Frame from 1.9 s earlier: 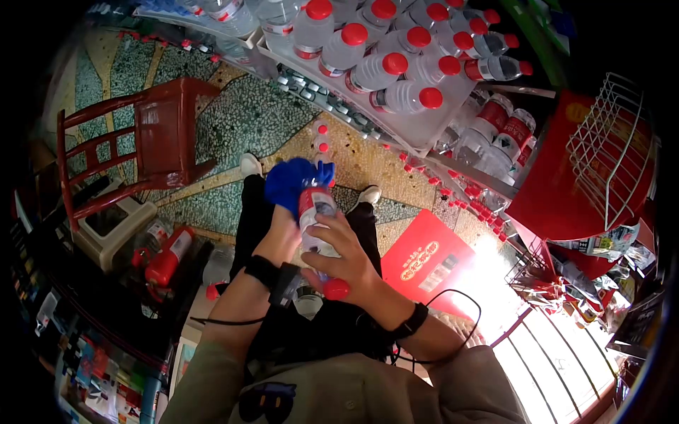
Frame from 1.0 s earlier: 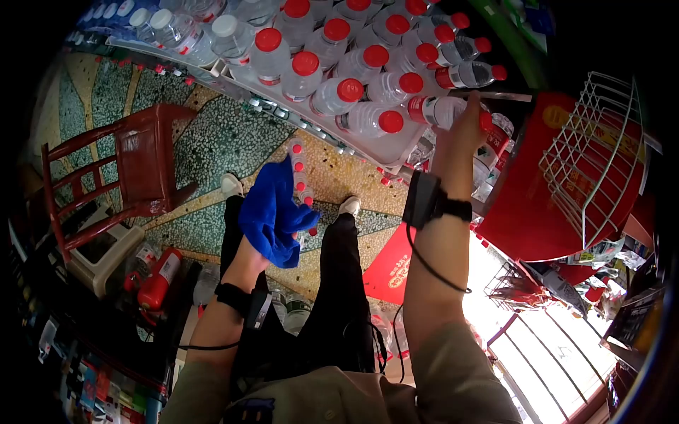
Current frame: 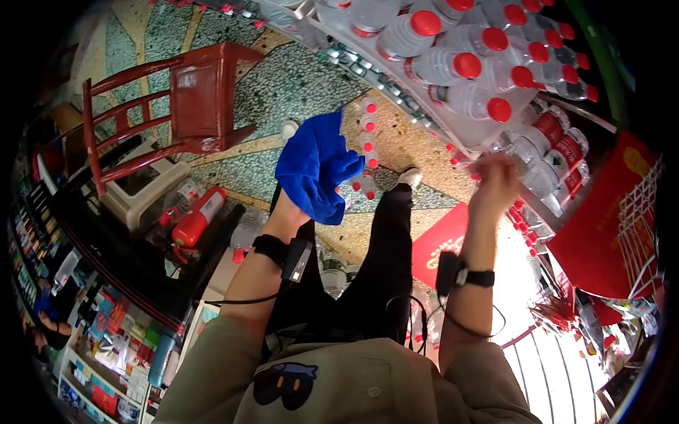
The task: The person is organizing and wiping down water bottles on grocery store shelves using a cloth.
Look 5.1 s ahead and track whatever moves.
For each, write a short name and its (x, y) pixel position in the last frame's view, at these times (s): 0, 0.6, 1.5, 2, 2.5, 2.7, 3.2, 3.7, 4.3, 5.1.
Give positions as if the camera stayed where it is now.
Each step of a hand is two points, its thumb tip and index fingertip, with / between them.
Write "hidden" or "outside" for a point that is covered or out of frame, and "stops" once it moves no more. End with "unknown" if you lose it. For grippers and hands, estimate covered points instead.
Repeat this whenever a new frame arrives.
blue cloth: (315, 167) (268, 164) (348, 188) (367, 149) (348, 174) (341, 172) (332, 176) (339, 166) (281, 163) (312, 180)
red-capped water bottle: (367, 124) (365, 118) (382, 239) (384, 225) (515, 171) (543, 132) (548, 96) stops
red-capped water bottle: (366, 143) (366, 143) (366, 143) (366, 143) (366, 143) (366, 143) (366, 143) (366, 143) (366, 140) (386, 199)
left hand: (313, 154)/(333, 148) (265, 163)/(278, 152) (349, 167)/(374, 166) (371, 145)/(380, 148) (339, 154)/(351, 160) (329, 155)/(345, 162) (323, 162)/(335, 165) (322, 154)/(341, 152) (262, 162)/(281, 154) (312, 185)/(327, 160)
right hand: (491, 158)/(490, 160) (360, 121)/(376, 122) (396, 265)/(407, 231) (366, 250)/(371, 233) (533, 167)/(537, 161) (561, 124)/(561, 124) (574, 86)/(573, 89) (513, 131)/(514, 127) (356, 146)/(370, 136) (454, 230)/(446, 191)

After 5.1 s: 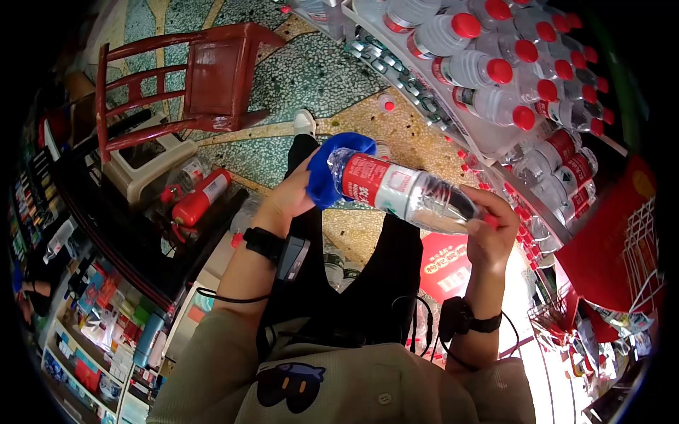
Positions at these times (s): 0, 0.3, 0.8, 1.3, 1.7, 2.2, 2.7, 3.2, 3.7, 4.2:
blue cloth: (331, 164) (364, 161) (375, 150) (366, 170) (364, 173) (367, 171) (305, 159) (296, 173) (351, 173) (363, 175)
red-capped water bottle: (403, 193) (429, 195) (434, 204) (558, 142) (559, 109) (560, 101) stops
red-capped water bottle: (387, 103) (387, 103) (387, 103) (387, 103) (387, 103) (387, 103) (387, 103) (392, 114) (390, 204) (404, 212)
left hand: (332, 169)/(348, 147) (357, 152)/(383, 142) (384, 144)/(387, 146) (369, 148)/(372, 153) (366, 154)/(368, 159) (364, 151)/(370, 157) (281, 145)/(305, 138) (272, 163)/(292, 155) (332, 161)/(355, 161) (366, 158)/(374, 162)
right hand: (473, 228)/(468, 189) (449, 213)/(463, 183) (417, 233)/(437, 197) (571, 137)/(572, 137) (563, 91)/(569, 97) (569, 137)/(565, 132) (385, 118)/(405, 105) (397, 116)/(404, 110) (423, 222)/(427, 198) (397, 231)/(412, 203)

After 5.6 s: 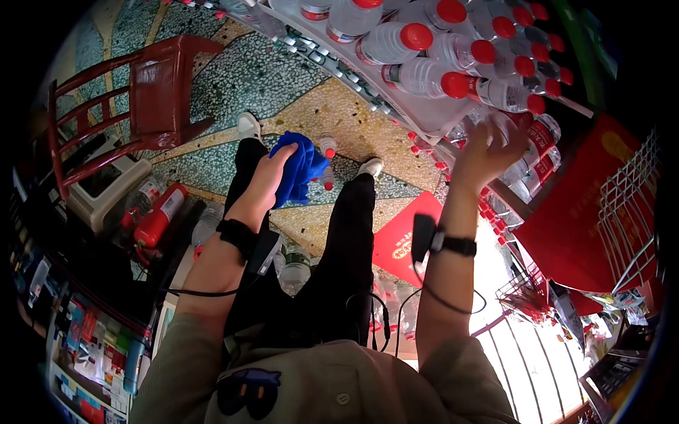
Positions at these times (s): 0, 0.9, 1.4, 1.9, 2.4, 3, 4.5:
blue cloth: (299, 166) (250, 166) (288, 197) (292, 156) (320, 177) (310, 183) (298, 189)
red-capped water bottle: (328, 147) (333, 149) (331, 214) (334, 206) (426, 180) (482, 84) (484, 85)
red-capped water bottle: (312, 166) (312, 166) hidden hidden hidden hidden (327, 201)
left hand: (295, 144)/(304, 151) (229, 158)/(250, 152) (277, 177)/(293, 178) (302, 154)/(306, 152) (330, 168)/(330, 169) (323, 173)/(324, 174) (278, 168)/(297, 170)
right hand: (480, 121)/(517, 123) (329, 148)/(340, 147) (371, 252)/(371, 218) (343, 241)/(365, 209) (433, 205)/(460, 186) (481, 81)/(502, 74) (363, 233)/(366, 207)

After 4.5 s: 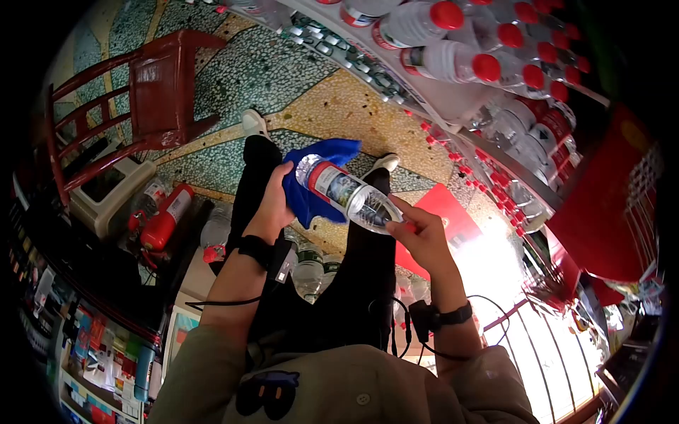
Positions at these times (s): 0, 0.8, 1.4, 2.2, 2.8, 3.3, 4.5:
blue cloth: (315, 182) (363, 167) (319, 177) (281, 148) (245, 201) (204, 214) (119, 273)
red-capped water bottle: (348, 194) (461, 175) (510, 103) (506, 105) (502, 107) hidden hidden
red-capped water bottle: (340, 169) (340, 169) (340, 169) (336, 165) (318, 201) outside (484, 111)
left hand: (293, 160)/(313, 162) (370, 140)/(362, 148) (326, 157)/(321, 160) (272, 135)/(276, 134) (236, 184)/(251, 183) (219, 208)/(233, 202) (96, 267)/(104, 251)
right hand: (389, 227)/(390, 199) (481, 188)/(500, 174) (526, 105)/(539, 98) (337, 169)/(345, 178) (355, 223)/(355, 206) outside (493, 111)/(505, 102)

